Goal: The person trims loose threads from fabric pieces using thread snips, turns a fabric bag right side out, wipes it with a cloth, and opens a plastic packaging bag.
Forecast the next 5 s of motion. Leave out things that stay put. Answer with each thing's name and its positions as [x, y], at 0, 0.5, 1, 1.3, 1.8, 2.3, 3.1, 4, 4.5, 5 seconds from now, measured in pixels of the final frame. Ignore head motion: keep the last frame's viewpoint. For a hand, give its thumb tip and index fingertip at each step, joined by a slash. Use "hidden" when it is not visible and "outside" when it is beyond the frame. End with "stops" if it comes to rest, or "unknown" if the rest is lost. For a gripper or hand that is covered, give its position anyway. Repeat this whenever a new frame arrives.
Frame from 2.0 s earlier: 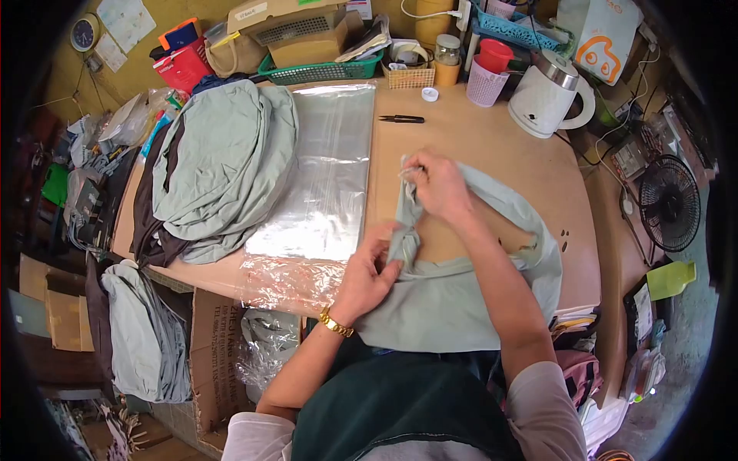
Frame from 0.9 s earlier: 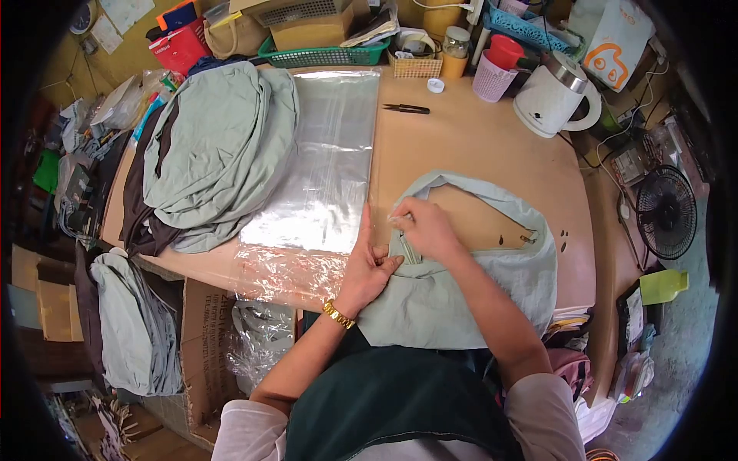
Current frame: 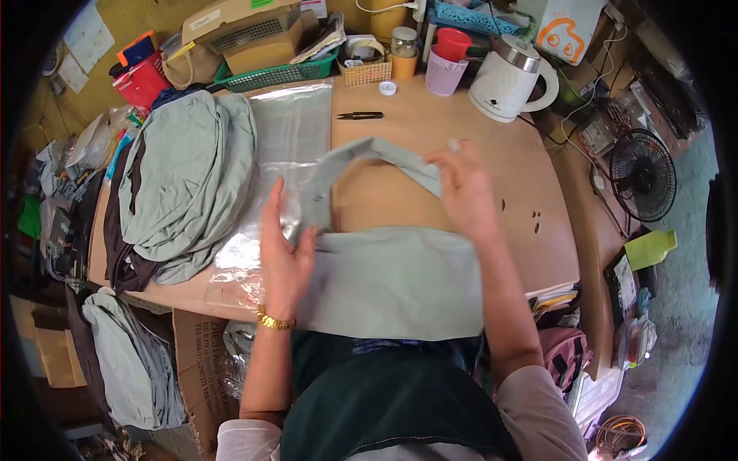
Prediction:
light gray-green fabric shoulder bag: [390, 274] [412, 290] [353, 289] [353, 286] [353, 290] [346, 286] [358, 290] [355, 287] [373, 286] [416, 234]
small white wiping cloth: [454, 146] [457, 152] [459, 158] [461, 161] [436, 181] [415, 200] [405, 214] [415, 189] [367, 87] [367, 87]
left hand: [309, 228]/[291, 185] [442, 247]/[446, 229] [411, 256]/[409, 243] [412, 251]/[409, 244] [404, 255]/[408, 225] [412, 244]/[415, 211] [417, 270]/[416, 239] [415, 265]/[415, 235] [402, 218]/[392, 186] [405, 215]/[407, 190]
right hand: [434, 175]/[431, 164] [441, 192]/[457, 185] [419, 165]/[423, 162] [450, 165]/[447, 154] [426, 191]/[422, 180] [423, 198]/[415, 195] [407, 211]/[412, 209] [411, 192]/[422, 190] [399, 236]/[410, 210] [465, 252]/[473, 218]

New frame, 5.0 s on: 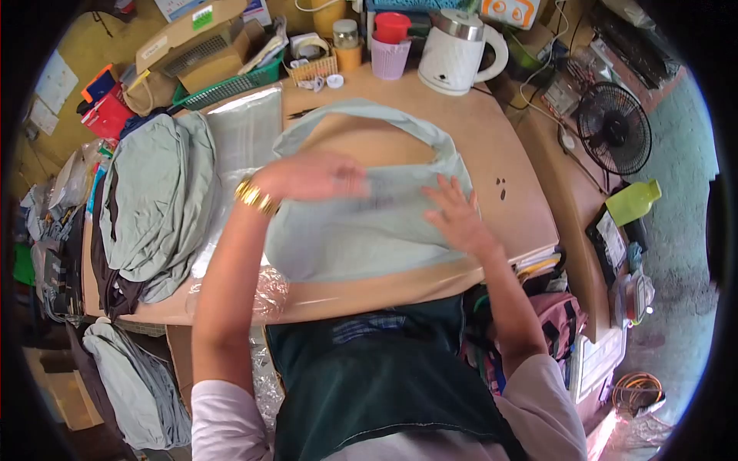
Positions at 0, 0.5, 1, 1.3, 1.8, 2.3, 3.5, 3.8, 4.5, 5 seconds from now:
light gray-green fabric shoulder bag: [369, 217] [371, 210] [378, 222] [388, 224] [404, 227] [394, 221] [371, 226] [369, 224] [357, 229] [355, 226]
left hand: [349, 199]/[352, 176] [268, 245]/[264, 242] [296, 253]/[290, 253] [304, 255]/[298, 259] [320, 266]/[300, 249] [313, 290]/[311, 285] [258, 165]/[291, 164] [260, 185]/[283, 170] [283, 178]/[306, 172] [297, 194]/[295, 189]
right hand: [425, 228]/[430, 194] [475, 218]/[483, 212] [470, 219]/[472, 210] [473, 217]/[479, 215] [472, 239]/[496, 216] [488, 230]/[492, 229] [466, 141]/[420, 145] [482, 150]/[438, 139] [279, 167]/[291, 165] [281, 163]/[299, 164]

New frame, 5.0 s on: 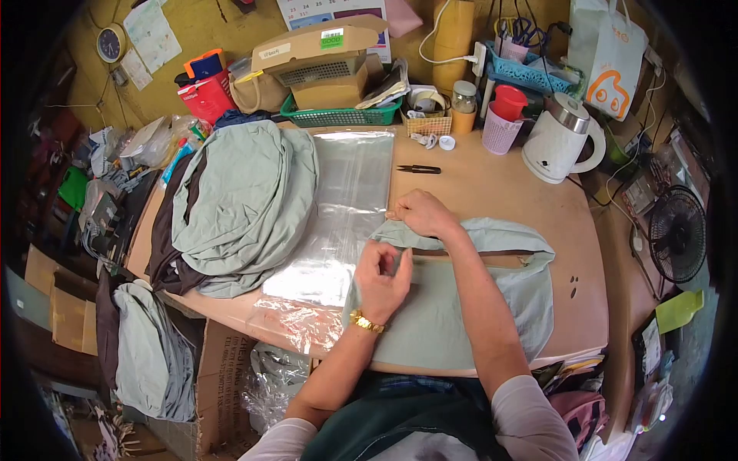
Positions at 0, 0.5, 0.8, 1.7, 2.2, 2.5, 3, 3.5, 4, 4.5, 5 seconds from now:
light gray-green fabric shoulder bag: [444, 297] [448, 293] [446, 293] [448, 296] [455, 299] [459, 305] [469, 319] [490, 322] [490, 326] [470, 312] [472, 292]
left hand: [401, 253]/[400, 248] [394, 246]/[392, 242] [395, 243]/[388, 234] [386, 246]/[383, 241] [369, 245]/[377, 240] [398, 235]/[403, 224] [491, 259]/[510, 230] [541, 253]/[548, 251] [520, 260]/[534, 234] [423, 215]/[430, 208] [438, 296]/[440, 255]
right hand: [389, 215]/[405, 221] [396, 209]/[408, 213] [389, 213]/[410, 221] [390, 214]/[400, 221] [454, 219]/[464, 224] [456, 220]/[469, 227] [510, 217]/[507, 241] [519, 245]/[514, 243] [534, 244]/[536, 227] [536, 235]/[539, 231] [491, 300]/[505, 259]

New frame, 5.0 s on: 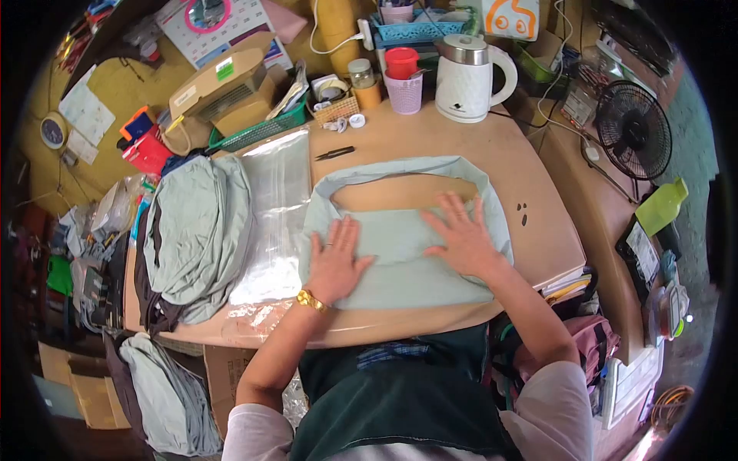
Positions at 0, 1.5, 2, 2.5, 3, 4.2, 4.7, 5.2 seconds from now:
light gray-green fabric shoulder bag: [404, 248] [419, 240] [414, 241] [412, 243] [412, 250] [416, 242] stops
clear plastic packaging bag: hidden hidden hidden hidden hidden [252, 256] [245, 253] [269, 238]
left hand: [372, 262]/[361, 223] [389, 250]/[381, 214] [457, 291]/[470, 260] [447, 307]/[447, 267] [348, 324]/[350, 309] [240, 332]/[241, 322] [261, 303]/[248, 276] [259, 286]/[256, 283]
right hand: [427, 250]/[426, 207] [484, 244]/[502, 214] [516, 265]/[508, 255] [458, 255]/[470, 221] [500, 289]/[502, 276] [266, 309]/[261, 293] [252, 299]/[251, 296] [283, 372]/[275, 366]

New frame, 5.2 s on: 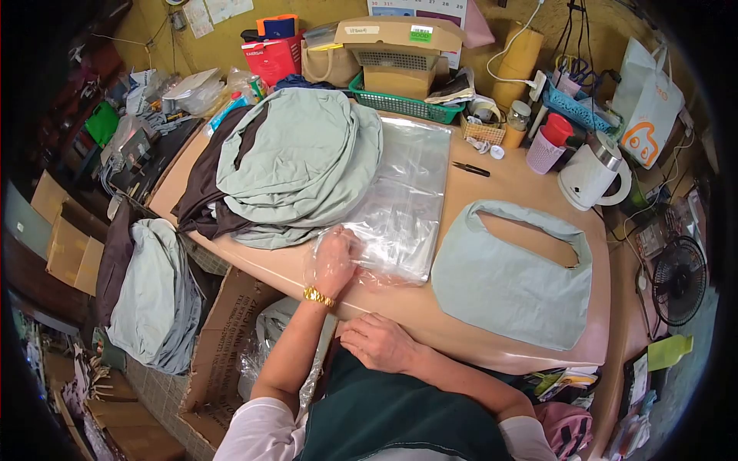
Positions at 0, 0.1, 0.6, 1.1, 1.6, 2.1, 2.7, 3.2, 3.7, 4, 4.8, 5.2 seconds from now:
clear plastic packaging bag: [394, 210] [393, 212] [393, 209] [397, 204] [393, 202] [392, 204] [388, 202] [391, 204] [388, 215] [360, 263] [304, 352] [409, 325]
left hand: [357, 248]/[354, 244] [354, 236]/[350, 237] [354, 232]/[353, 230] [352, 231]/[350, 228] [339, 216]/[339, 213] [345, 236]/[337, 217] [317, 233]/[323, 233] [330, 276]/[331, 274] [347, 286]/[350, 304] [320, 326]/[320, 343] [414, 372]/[399, 362] [479, 298]/[464, 293]
right hand: [350, 346]/[345, 337] [349, 328]/[345, 317] [354, 302]/[351, 282] [356, 242]/[365, 224] [357, 232]/[366, 229] [351, 218]/[353, 226] [328, 258]/[337, 220] [335, 239]/[353, 209] [326, 261]/[349, 221] [337, 244]/[352, 213] [397, 323]/[392, 318] [498, 303]/[491, 305]

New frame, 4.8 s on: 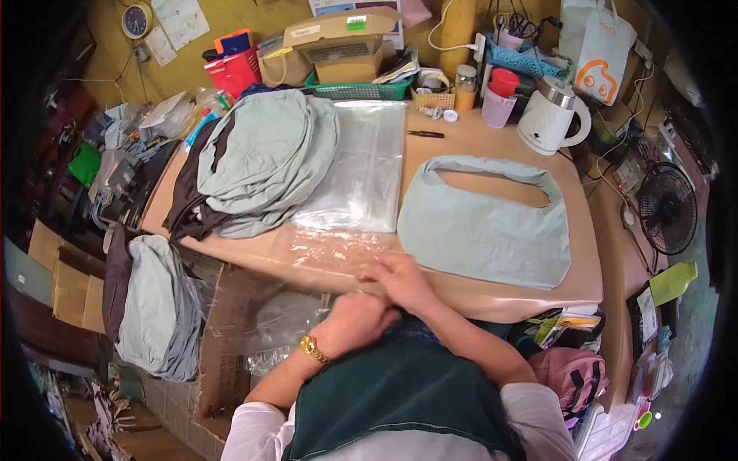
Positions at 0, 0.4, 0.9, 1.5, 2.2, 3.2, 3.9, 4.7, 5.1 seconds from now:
clear plastic packaging bag: [283, 311] [373, 271] [431, 288] [433, 292] [425, 291] [410, 282] [417, 277] [390, 260] [433, 290]
left hand: [389, 318]/[374, 313] [435, 236]/[421, 235] [405, 255]/[389, 253] [410, 222]/[401, 220] [356, 311]/[261, 160] [430, 220]/[435, 245] [427, 220]/[425, 232] [318, 153]/[326, 157] [344, 225]/[347, 226]
right hand: [364, 272]/[360, 271] [459, 241]/[453, 245] [548, 241]/[546, 244] [449, 248]/[458, 259] [437, 245]/[455, 255] [428, 230]/[436, 251] [444, 229]/[444, 237] [501, 343]/[487, 326] [559, 277]/[547, 281]

